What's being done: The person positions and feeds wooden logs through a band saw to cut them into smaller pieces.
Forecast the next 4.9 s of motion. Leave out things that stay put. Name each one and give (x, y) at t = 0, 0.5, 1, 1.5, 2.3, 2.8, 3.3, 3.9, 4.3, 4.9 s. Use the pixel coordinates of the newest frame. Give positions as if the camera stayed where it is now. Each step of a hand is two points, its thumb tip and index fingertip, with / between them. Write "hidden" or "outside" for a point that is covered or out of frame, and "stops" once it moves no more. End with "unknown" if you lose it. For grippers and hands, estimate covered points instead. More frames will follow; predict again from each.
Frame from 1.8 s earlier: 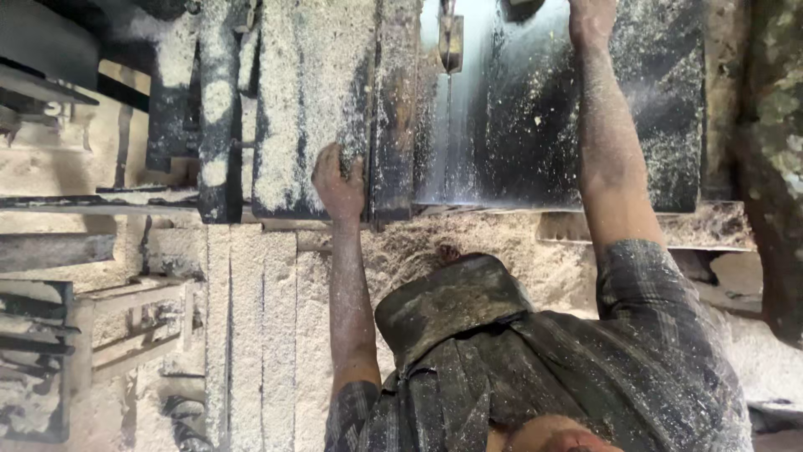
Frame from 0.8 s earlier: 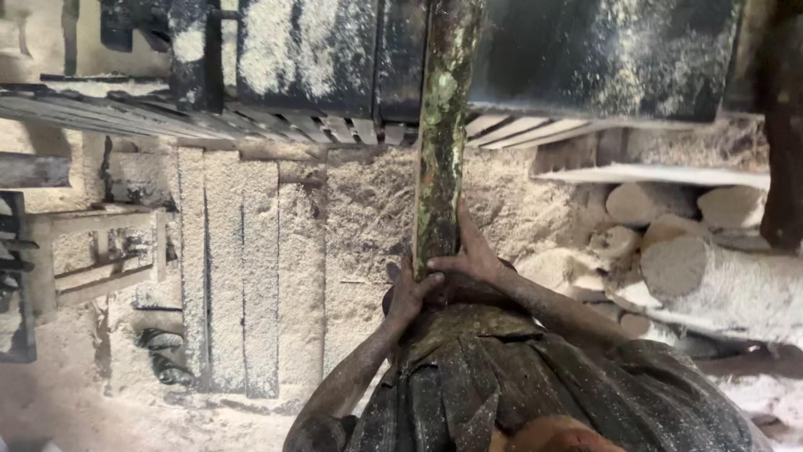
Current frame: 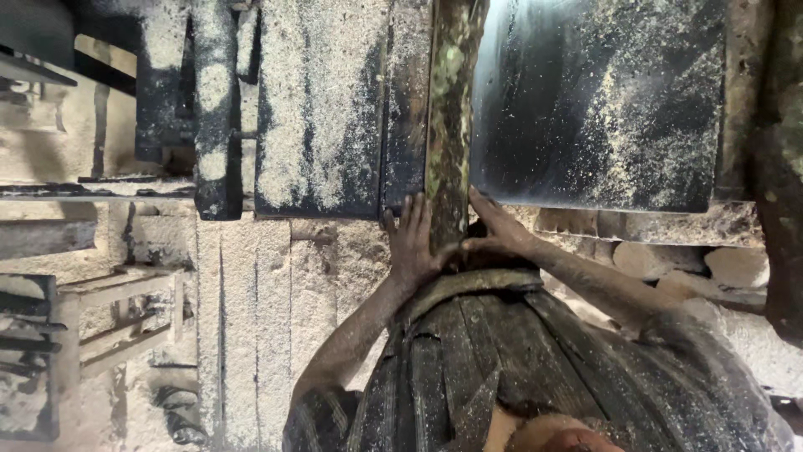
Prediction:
slim mossy sawn log: (452, 119) (477, 98) (470, 50) outside hidden hidden hidden hidden hidden hidden
thick crooked log with an orange knot: (780, 169) (780, 169) (780, 169) (774, 218) (588, 142) (484, 134) (509, 217) (503, 206) (490, 190) (476, 159)
left hand: (453, 246)/(423, 200) (460, 161)/(439, 127) (441, 188)/(409, 154) (450, 197)/(429, 158) (595, 256)/(555, 203) (563, 257)/(529, 220) (521, 344)/(498, 285) (483, 298)/(473, 268) (463, 362)/(435, 272) (422, 270)/(401, 232)
right hand: (465, 246)/(474, 189) (475, 199)/(485, 125) (776, 361)/(789, 351) outside (612, 247)/(608, 214) (558, 212)/(528, 215) (541, 316)/(518, 305) (515, 309)/(507, 286) (510, 284)/(482, 271) (476, 243)/(511, 205)

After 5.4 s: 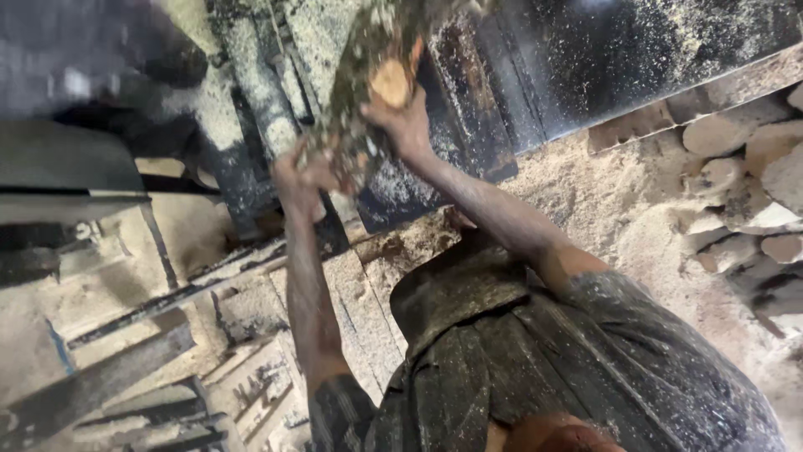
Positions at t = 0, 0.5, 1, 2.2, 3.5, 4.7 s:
thick crooked log with an orange knot: (370, 88) (394, 133) (441, 203) (411, 170) (362, 33) outside
left hand: (321, 147)/(312, 134) (383, 241)/(374, 224) (413, 237)/(420, 203) (447, 270)/(437, 232) (392, 83)/(387, 79) (333, 145)/(306, 138)
right hand: (363, 113)/(411, 80) (416, 182)/(430, 136) (483, 265)/(485, 214) (453, 236)/(463, 201) (395, 42)/(400, 37) outside

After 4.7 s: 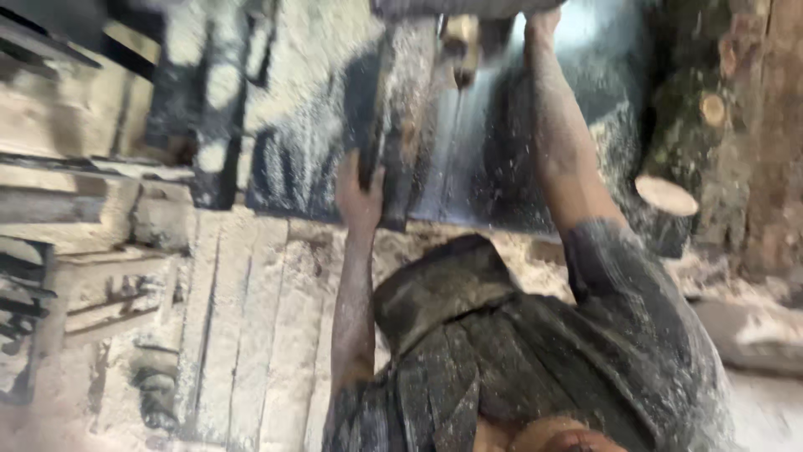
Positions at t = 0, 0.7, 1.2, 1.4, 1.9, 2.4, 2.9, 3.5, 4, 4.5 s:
thick crooked log with an orange knot: (496, 31) (533, 65) (540, 189) (519, 164) (479, 167) (461, 210) (443, 219) (448, 185) (447, 153) (443, 139)
left hand: (382, 171)/(360, 150) (336, 193)/(314, 183) (472, 271)/(453, 231) (458, 282)/(452, 252) (382, 253)/(371, 239) (437, 262)/(440, 245) (426, 313)/(414, 283) (430, 271)/(413, 239) (429, 223)/(418, 199) (425, 162)/(415, 146)
right hand: outside (532, 82)/(571, 38) (471, 274)/(534, 229) (453, 287)/(517, 236) (437, 269)/(497, 214) (429, 288)/(458, 237) (416, 341)/(472, 280) (417, 293)/(469, 237) (423, 243)/(481, 195) (429, 184)/(476, 140)

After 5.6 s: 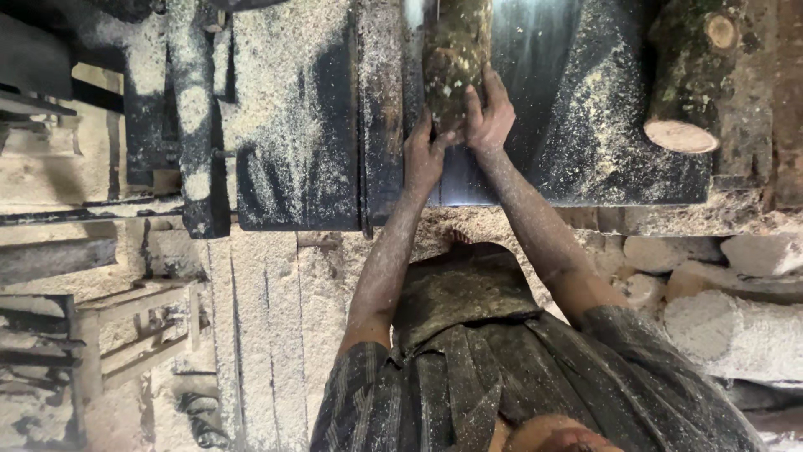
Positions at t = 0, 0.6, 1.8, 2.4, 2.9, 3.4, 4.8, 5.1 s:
thick crooked log with an orange knot: (455, 60) (442, 18) (483, 188) (430, 133) (440, 92) (448, 64) hidden hidden
short bent log with green lichen: (690, 69) (690, 69) (690, 69) (690, 69) (690, 69) (690, 69) (575, 198) (540, 226)
left hand: (450, 132)/(431, 101) (334, 210)/(322, 214) (472, 300)/(456, 258) (442, 257)/(405, 223) (436, 162)/(410, 138) (434, 113)/(419, 94) (541, 314)/(528, 274) (513, 333)/(510, 296)
right hand: (471, 89)/(490, 64) outside (459, 257)/(498, 203) (408, 205)/(458, 137) (445, 149)/(477, 123) (450, 135)/(482, 115) (502, 295)/(544, 236) (474, 332)/(513, 259)

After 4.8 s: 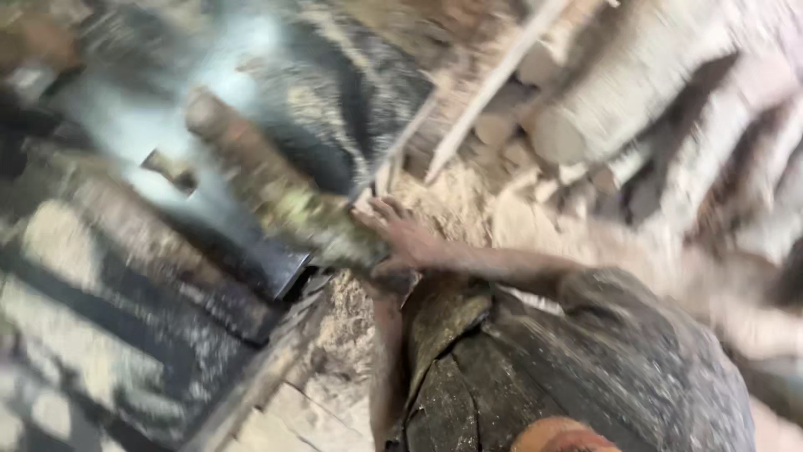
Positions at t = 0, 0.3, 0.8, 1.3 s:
short bent log with green lichen: (286, 188) (292, 223) (257, 288) (188, 236)
left hand: (420, 259)/(395, 241) (414, 291)/(397, 268) (401, 332)/(367, 298) (351, 291)/(329, 266)
right hand: (377, 276)/(360, 212) (374, 322)/(359, 246) (368, 327)/(351, 250) (318, 283)/(301, 205)

